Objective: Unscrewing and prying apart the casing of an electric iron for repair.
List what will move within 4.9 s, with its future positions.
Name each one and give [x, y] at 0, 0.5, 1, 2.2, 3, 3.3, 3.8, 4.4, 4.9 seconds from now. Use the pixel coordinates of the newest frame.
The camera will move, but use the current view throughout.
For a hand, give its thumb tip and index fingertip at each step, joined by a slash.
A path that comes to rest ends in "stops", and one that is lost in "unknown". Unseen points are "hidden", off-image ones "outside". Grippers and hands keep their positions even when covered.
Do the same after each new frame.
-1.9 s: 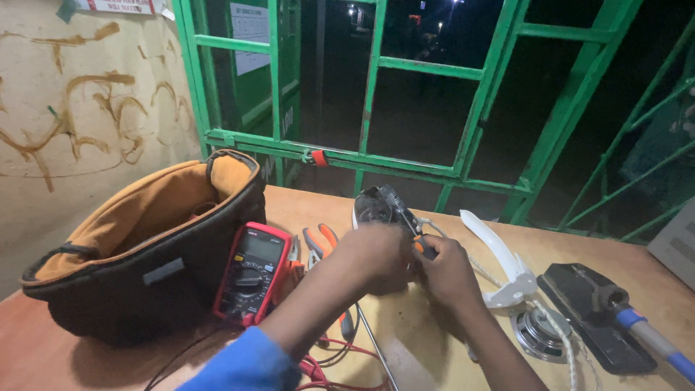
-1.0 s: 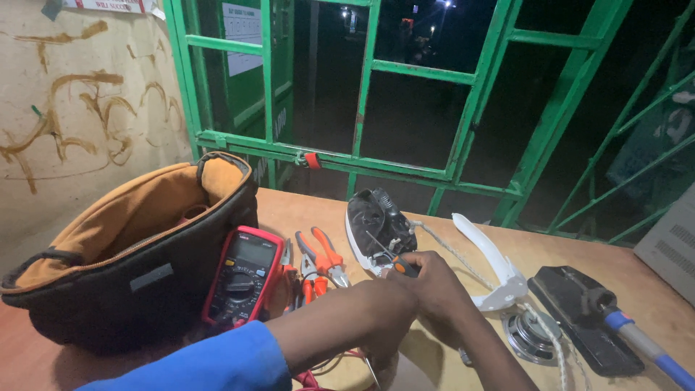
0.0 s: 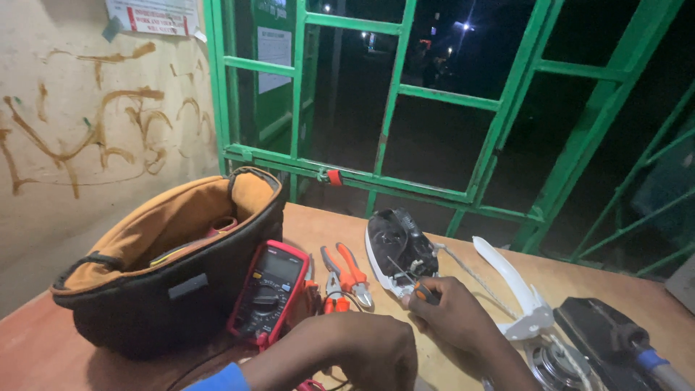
orange-handled screwdriver: [425, 293] [425, 293] [426, 294] [421, 297] [423, 300] [423, 299] [424, 298] [455, 270] [439, 266]
white plastic iron handle cover: [517, 288] [517, 288] [517, 288] [517, 288] [515, 270] [515, 267] [491, 262] [499, 275] [499, 275]
left hand: [388, 388]/outside outside/[373, 389] outside [550, 348]/[532, 349] [563, 336]/[565, 345] [565, 334]/[562, 348] [563, 336]/[562, 329] [382, 230]/[392, 219] [395, 270]/[399, 246]
right hand: [403, 298]/[424, 316] [403, 299]/[422, 318] [405, 299]/[423, 317] [405, 302]/[417, 308] [406, 300]/[426, 312] [406, 300]/[426, 312] [407, 301]/[420, 306] [435, 266]/[432, 273] [407, 265]/[414, 279]

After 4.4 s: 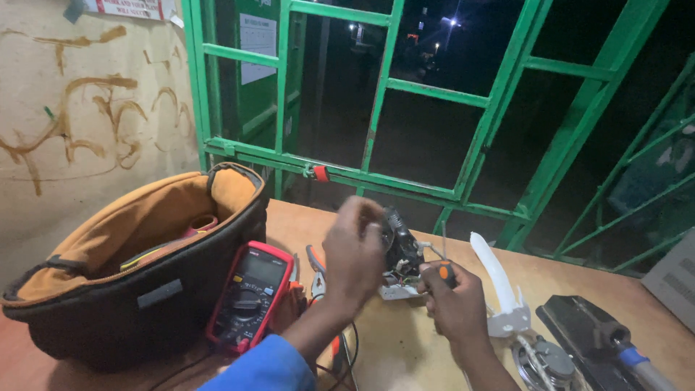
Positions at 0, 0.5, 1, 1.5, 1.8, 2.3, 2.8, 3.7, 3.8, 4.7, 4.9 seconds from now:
orange-handled screwdriver: [444, 269] [428, 266] [429, 260] [429, 263] [431, 265] [470, 261] [467, 297] [464, 246] [477, 242] [452, 238] [447, 239]
braided power cord: [437, 252] [437, 252] [473, 293] [469, 290] [420, 282] [443, 274] [439, 299] [454, 295] stops
left hand: [370, 230]/[381, 218] [383, 269]/[388, 244] [379, 268]/[385, 245] [382, 271]/[389, 247] [382, 271]/[388, 246] [382, 270]/[388, 246] [381, 270]/[388, 246] [384, 269]/[394, 240] [374, 268]/[393, 243] [422, 316]/[393, 243] [426, 312]/[400, 251]
right hand: [424, 266]/[420, 273] [396, 265]/[403, 279] [400, 265]/[412, 275] [392, 264]/[398, 267] [405, 279]/[411, 279] [447, 267]/[450, 269] [439, 284]/[439, 297] [471, 250]/[467, 246] [471, 246]/[472, 234] [431, 245]/[441, 244] [429, 247]/[436, 247]

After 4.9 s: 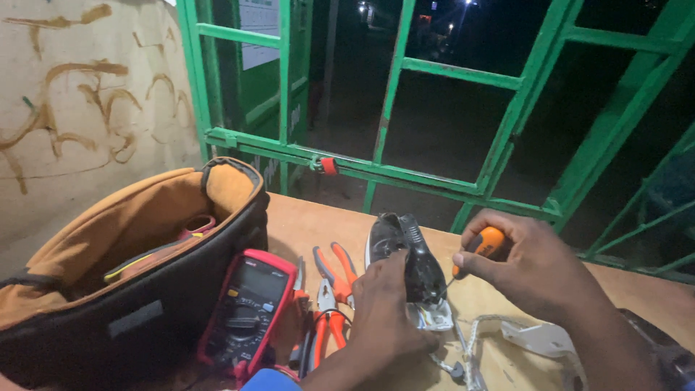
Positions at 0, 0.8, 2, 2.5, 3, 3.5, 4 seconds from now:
orange-handled screwdriver: [477, 252] [472, 251] [465, 269] [470, 257] [465, 257] [479, 253] [470, 249]
left hand: [450, 334]/[418, 261] [440, 337]/[416, 264] [442, 336]/[413, 265] [435, 337]/[416, 263] [446, 334]/[410, 254] [439, 337]/[407, 252] [452, 333]/[418, 264]
right hand: [454, 260]/[463, 261] [447, 247]/[478, 260] [453, 235]/[491, 257] [456, 240]/[472, 249] [469, 260]/[461, 251] [469, 267]/[481, 240] [461, 248]/[467, 243]

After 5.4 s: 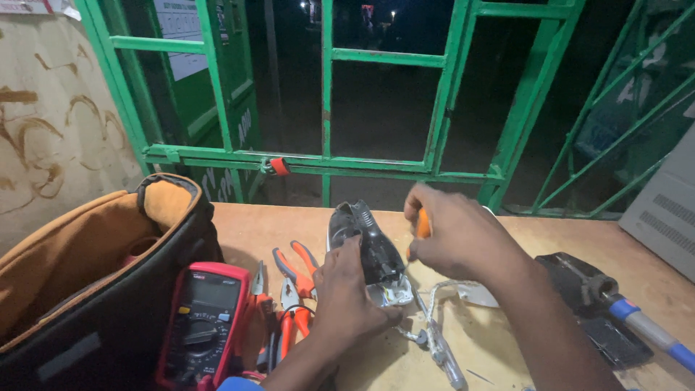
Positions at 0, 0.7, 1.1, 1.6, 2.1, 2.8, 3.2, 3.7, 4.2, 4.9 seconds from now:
black and white electric iron body: [369, 252] [370, 253] [367, 242] [365, 237] [365, 237] [368, 260] [360, 260] stops
orange-handled screwdriver: [419, 232] [428, 226] [443, 221] [488, 200] [571, 174] [387, 228] [379, 235] [378, 237] [379, 238] [360, 233]
left hand: [402, 310]/[372, 244] [399, 289]/[361, 225] [411, 285]/[405, 271] [403, 275]/[408, 279] [574, 344]/[575, 325] [347, 299]/[343, 248] [349, 302]/[356, 257] stops
right hand: [416, 255]/[415, 225] [419, 226]/[424, 225] [433, 221]/[439, 222] [470, 206]/[478, 202] [547, 174]/[556, 175] [376, 250]/[379, 230] [365, 250]/[372, 237] [362, 251]/[371, 238] [361, 250]/[371, 236] [359, 242]/[354, 221]

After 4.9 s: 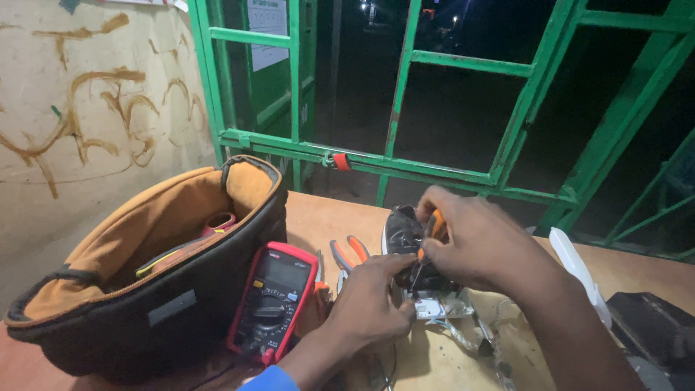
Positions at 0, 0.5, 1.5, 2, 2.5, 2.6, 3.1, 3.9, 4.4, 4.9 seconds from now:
orange-handled screwdriver: [431, 236] [425, 234] [435, 234] [440, 234] [437, 235] [441, 235] [444, 236] [442, 237] [454, 232] [460, 228]
left hand: [405, 304]/[418, 256] [407, 304]/[417, 277] [406, 305]/[419, 259] [409, 303]/[417, 256] [409, 304]/[421, 257] [408, 301]/[419, 255] [408, 302]/[417, 256] [409, 301]/[419, 255] [409, 305]/[418, 256] [414, 311]/[418, 285]
right hand: [430, 244]/[425, 223] [421, 255]/[421, 227] [429, 251]/[433, 224] [413, 227]/[459, 226] [434, 238]/[431, 232] [446, 246]/[437, 235] [433, 233]/[439, 229] [421, 229]/[445, 235] [446, 245]/[447, 236] [443, 233]/[453, 231]

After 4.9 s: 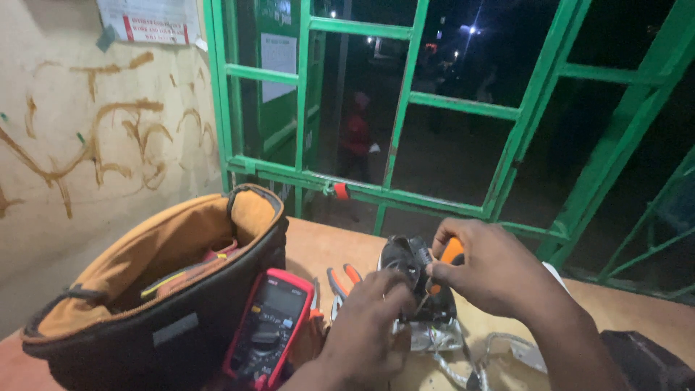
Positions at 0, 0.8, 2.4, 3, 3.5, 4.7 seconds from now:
black and white electric iron body: [417, 290] [428, 292] [421, 284] [414, 286] [413, 287] [413, 276]
orange-handled screwdriver: [445, 262] [477, 246] [513, 261] [464, 281] [462, 313] [504, 308]
left hand: [402, 340]/[406, 315] [410, 317]/[416, 303] outside [395, 319]/[390, 309] [389, 322]/[389, 311] [440, 317]/[446, 312]
right hand: [429, 266]/[439, 264] [462, 248]/[471, 244] [484, 279]/[506, 269] [458, 291]/[459, 286] [462, 321]/[472, 304] [510, 305]/[518, 308]

